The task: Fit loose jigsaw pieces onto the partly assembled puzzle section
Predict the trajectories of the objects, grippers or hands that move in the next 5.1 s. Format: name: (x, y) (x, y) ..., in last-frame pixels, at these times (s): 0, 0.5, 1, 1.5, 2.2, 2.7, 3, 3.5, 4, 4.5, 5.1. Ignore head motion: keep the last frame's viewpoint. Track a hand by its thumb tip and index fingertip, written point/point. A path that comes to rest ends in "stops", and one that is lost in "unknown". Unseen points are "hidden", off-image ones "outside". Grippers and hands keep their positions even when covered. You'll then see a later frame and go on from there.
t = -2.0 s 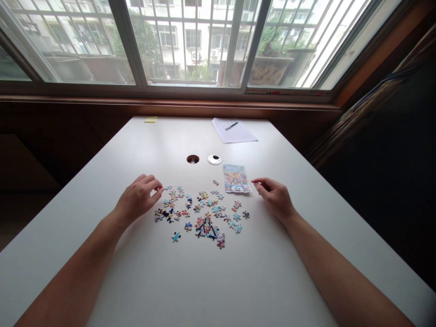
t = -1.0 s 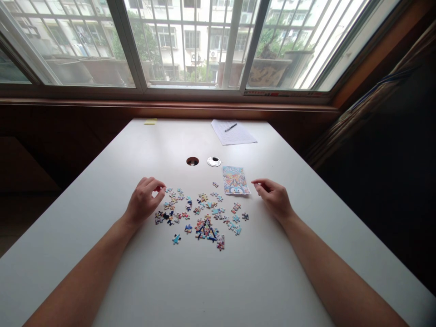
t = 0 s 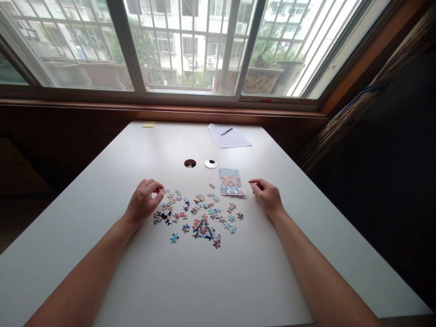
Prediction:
left hand: (163, 190)/(163, 193) (165, 191)/(165, 194) (168, 193)/(168, 196) (169, 194)/(169, 197) (160, 187)/(165, 186) (182, 208)/(187, 200) (184, 209)/(187, 203) (185, 212)/(187, 205) (182, 208)/(187, 206) stops

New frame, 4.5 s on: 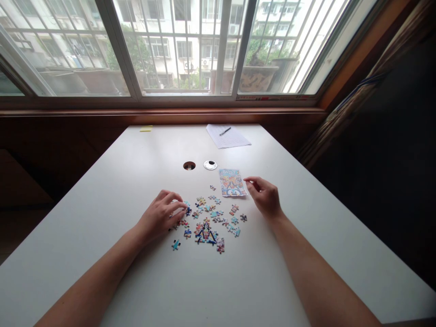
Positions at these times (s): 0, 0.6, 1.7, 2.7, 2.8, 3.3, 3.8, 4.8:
dark blue and white jigsaw piece: (187, 208) (186, 209) (184, 208) (176, 204) (173, 204) (164, 205) stops
left hand: (183, 212)/(187, 208) (184, 212)/(185, 210) (182, 211)/(183, 211) (172, 206)/(172, 205) (169, 206)/(170, 204) (160, 205)/(161, 204) (159, 206)/(160, 204) (143, 190)/(143, 180)

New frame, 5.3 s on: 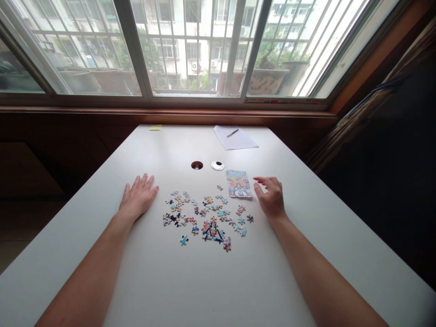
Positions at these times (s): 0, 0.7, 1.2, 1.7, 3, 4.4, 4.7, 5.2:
right hand: (257, 184)/(254, 180) (265, 187)/(264, 181) (270, 207)/(271, 192) (267, 226)/(266, 204) (224, 219)/(215, 206) (236, 217)/(233, 219) (236, 219)/(231, 220) (234, 223)/(226, 221)

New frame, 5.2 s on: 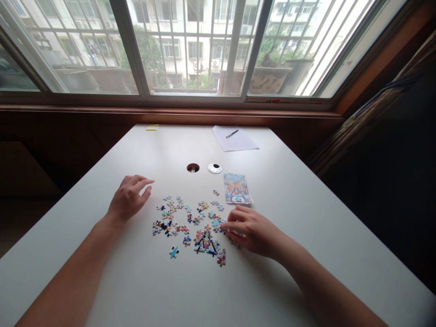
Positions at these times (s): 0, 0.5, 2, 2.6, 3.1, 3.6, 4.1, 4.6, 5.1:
left hand: (149, 187)/(153, 182) (195, 240)/(206, 238) (198, 242)/(208, 241) (196, 242)/(209, 242) (197, 243)/(208, 243) (193, 237)/(202, 236) stops
right hand: (230, 233)/(221, 230) (225, 234)/(221, 232) (218, 230)/(219, 229) (233, 221)/(227, 222) (237, 228)/(234, 229) (246, 225)/(248, 229) (242, 239)/(254, 240) stops

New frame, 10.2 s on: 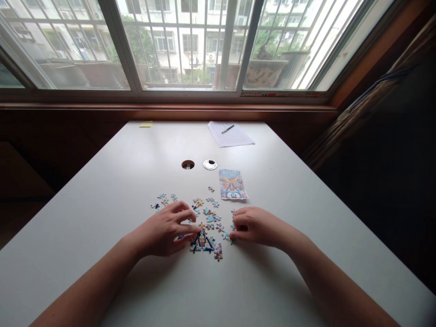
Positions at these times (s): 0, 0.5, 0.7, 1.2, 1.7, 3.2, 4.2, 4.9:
left hand: (190, 238)/(202, 234) (189, 238)/(203, 234) (189, 236)/(204, 231) (167, 203)/(168, 203) (164, 201)/(165, 198) (168, 204)/(176, 202) (170, 207)/(178, 205) (174, 211)/(182, 210)
right hand: (232, 235)/(248, 234) (233, 235)/(249, 235) (233, 233)/(251, 234) (240, 205)/(254, 215) (246, 209)/(239, 209) (237, 220)/(233, 218) (239, 216)/(240, 220) (237, 219)/(234, 220)

